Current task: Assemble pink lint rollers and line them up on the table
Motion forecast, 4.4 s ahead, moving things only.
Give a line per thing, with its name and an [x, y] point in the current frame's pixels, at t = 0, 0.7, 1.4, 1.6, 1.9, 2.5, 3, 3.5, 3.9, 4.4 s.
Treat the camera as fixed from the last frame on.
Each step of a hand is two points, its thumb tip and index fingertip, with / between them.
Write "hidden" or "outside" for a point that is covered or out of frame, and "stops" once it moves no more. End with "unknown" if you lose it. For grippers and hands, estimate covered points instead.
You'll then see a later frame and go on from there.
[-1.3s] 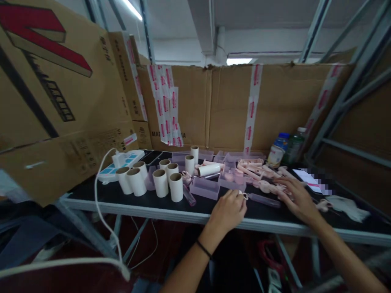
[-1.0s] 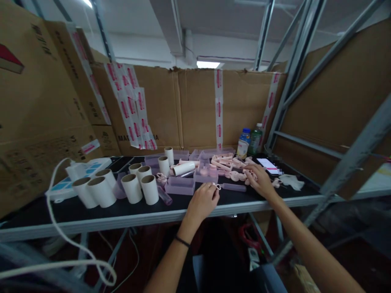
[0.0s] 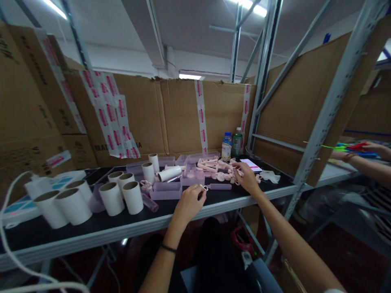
white paper roll: [133, 198] [133, 198] [133, 198] [133, 198] [133, 198] [133, 198] [130, 197] [119, 198] [156, 204] [170, 209]
pink round end plug: hidden hidden hidden hidden hidden hidden [222, 172] [191, 195] [189, 181] [177, 199]
left hand: [207, 192]/[204, 195] [203, 190]/[204, 196] [143, 192]/[133, 186] [127, 190]/[101, 185] [130, 191]/[105, 185] [135, 194]/[113, 185] [137, 196]/[118, 188] [130, 196]/[108, 188] [162, 205]/[156, 189] [176, 213]/[173, 189]
right hand: [232, 169]/[232, 166] [233, 169]/[232, 166] [230, 169]/[230, 166] [222, 174]/[225, 172] [222, 177]/[224, 175] [223, 178]/[224, 175] [215, 178]/[212, 171] [192, 199]/[188, 190] [190, 180]/[186, 183] [175, 193]/[174, 208]

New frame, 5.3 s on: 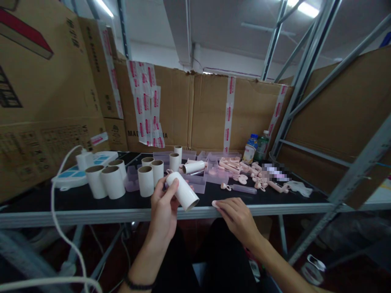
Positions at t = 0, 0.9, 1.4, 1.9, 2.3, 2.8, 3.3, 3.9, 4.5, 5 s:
white paper roll: [182, 191] [202, 204] [210, 209] [206, 208] [207, 207] [189, 198] [187, 196] [191, 201] [194, 202] [201, 203]
pink roller frame: hidden hidden [277, 186] [277, 186] [277, 186] [276, 184] [275, 183] [259, 169] [213, 203] [216, 200]
pink round end plug: [170, 177] [201, 180] [212, 183] [210, 183] [212, 181] [194, 175] [188, 173] [187, 180] [189, 182] [195, 181]
pink round end plug: [216, 203] [203, 229] [207, 235] [204, 234] [204, 232] [187, 222] [187, 219] [193, 222] [200, 223] [207, 225]
left hand: [182, 179]/[176, 176] [205, 188]/[197, 177] [212, 192]/[207, 181] [198, 188]/[205, 181] [199, 188]/[205, 180] [182, 183]/[189, 173] [185, 185]/[184, 173] [188, 190]/[183, 181] [192, 191]/[183, 183] [199, 191]/[191, 183]
right hand: [219, 210]/[212, 204] [203, 235]/[214, 177] [209, 234]/[216, 177] [201, 239]/[217, 175] [199, 238]/[216, 176] [263, 166]/[262, 168] [265, 172]/[269, 170] [260, 161]/[255, 165] [212, 194]/[207, 200] [215, 192]/[208, 193]

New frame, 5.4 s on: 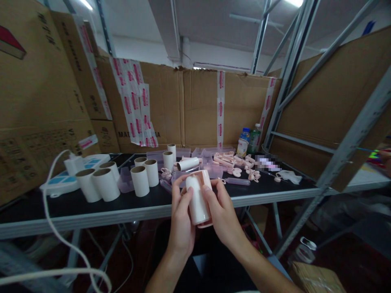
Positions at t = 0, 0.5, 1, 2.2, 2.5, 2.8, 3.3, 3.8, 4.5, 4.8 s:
white paper roll: [197, 199] [199, 206] [202, 211] [211, 209] [190, 196] [168, 197] [172, 197] [178, 206] [178, 211] [180, 212]
translucent purple handle: [238, 181] [238, 181] [238, 181] [238, 181] [238, 181] [238, 181] [230, 176] [209, 194] [204, 202] [208, 202]
pink roller frame: [208, 195] [211, 206] [215, 212] [221, 209] [203, 191] [181, 192] [184, 193] [191, 204] [191, 209] [194, 209]
left hand: [193, 187]/[187, 179] [202, 189]/[197, 177] [209, 195]/[207, 184] [220, 205]/[207, 180] [187, 181]/[185, 170] [173, 179]/[178, 172] [170, 175]/[180, 174] [192, 184]/[189, 181] [197, 191]/[190, 180] [199, 191]/[191, 181]
right hand: [206, 187]/[203, 189] [207, 181]/[204, 178] [213, 183]/[209, 187] [224, 182]/[213, 176] [241, 171]/[233, 163] [237, 178]/[234, 173] [236, 180]/[234, 177] [220, 206]/[212, 195] [216, 210]/[208, 201] [216, 213]/[208, 201]

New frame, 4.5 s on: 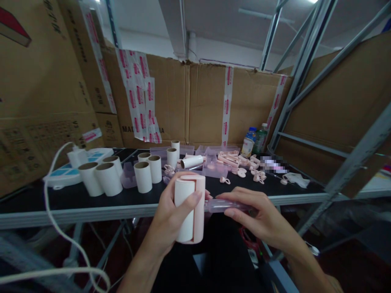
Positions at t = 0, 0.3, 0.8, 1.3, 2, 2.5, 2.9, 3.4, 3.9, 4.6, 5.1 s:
white paper roll: [184, 211] [186, 212] [188, 211] [187, 216] [187, 217] [193, 207] [201, 255] [195, 235] [167, 211] [169, 224] [171, 223]
pink cap with heart loop: [225, 181] [225, 181] [225, 181] [225, 181] [225, 181] [225, 181] [225, 181] [224, 181] [237, 191] [230, 205] [229, 207]
translucent purple handle: [222, 206] [226, 205] [231, 205] [231, 212] [227, 218] hidden [217, 203] [175, 184] [212, 199] [209, 207] [210, 214]
pink roller frame: [199, 209] [201, 210] [204, 209] [203, 215] [205, 215] [207, 207] [210, 250] [187, 239] [177, 201] [180, 208] [182, 209]
left hand: [204, 190]/[196, 178] [207, 190]/[198, 179] [209, 188]/[198, 180] [215, 202]/[203, 185] [214, 210]/[202, 186] [204, 184]/[201, 177] [229, 215]/[229, 194] [193, 185]/[198, 197] [220, 206]/[219, 201] [225, 213]/[224, 213] [226, 215]/[224, 219]
right hand: [224, 212]/[215, 201] [224, 214]/[215, 201] [227, 215]/[216, 203] [229, 214]/[219, 218] [226, 217]/[219, 224] [238, 193]/[243, 197] [226, 190]/[225, 195] [226, 184]/[228, 185] [242, 181]/[239, 188] [232, 192]/[229, 203] [229, 198]/[229, 207]

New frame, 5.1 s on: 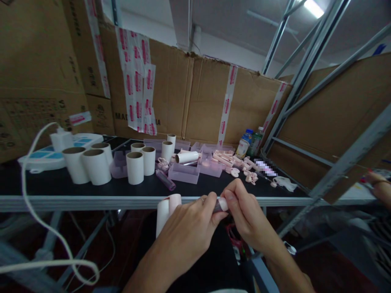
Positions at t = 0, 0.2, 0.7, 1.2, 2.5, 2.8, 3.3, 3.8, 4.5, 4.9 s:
white paper roll: [162, 216] [165, 215] [167, 218] [169, 223] [140, 225] [138, 220] [137, 212] [182, 168] [183, 168] [182, 171]
pink cap with heart loop: [224, 203] [223, 206] [229, 228] [231, 222] [220, 204] [216, 199] [206, 183] [195, 126] [191, 130] [187, 134]
translucent purple handle: [214, 206] [214, 207] [215, 228] [218, 225] [207, 204] [204, 201] [197, 188] [191, 141] [188, 144] [186, 148]
pink roller frame: [175, 203] [178, 204] [169, 284] [182, 212] [157, 205] [154, 201] [145, 197] [186, 159] [185, 160] [183, 163]
left hand: [220, 212]/[217, 216] [222, 213]/[218, 219] [233, 233]/[233, 243] [234, 231]/[233, 235] [212, 209]/[211, 204] [208, 205]/[207, 196] [203, 196]/[200, 176] [145, 173]/[145, 150] [142, 171]/[142, 148] [143, 171]/[143, 148]
right hand: [224, 195]/[224, 204] [224, 197]/[225, 208] [227, 221]/[231, 230] [232, 211]/[233, 224] [221, 189]/[227, 214] [215, 184]/[224, 209] [212, 174]/[214, 193] [194, 115]/[207, 130] [190, 122]/[201, 132] [185, 127]/[195, 138]

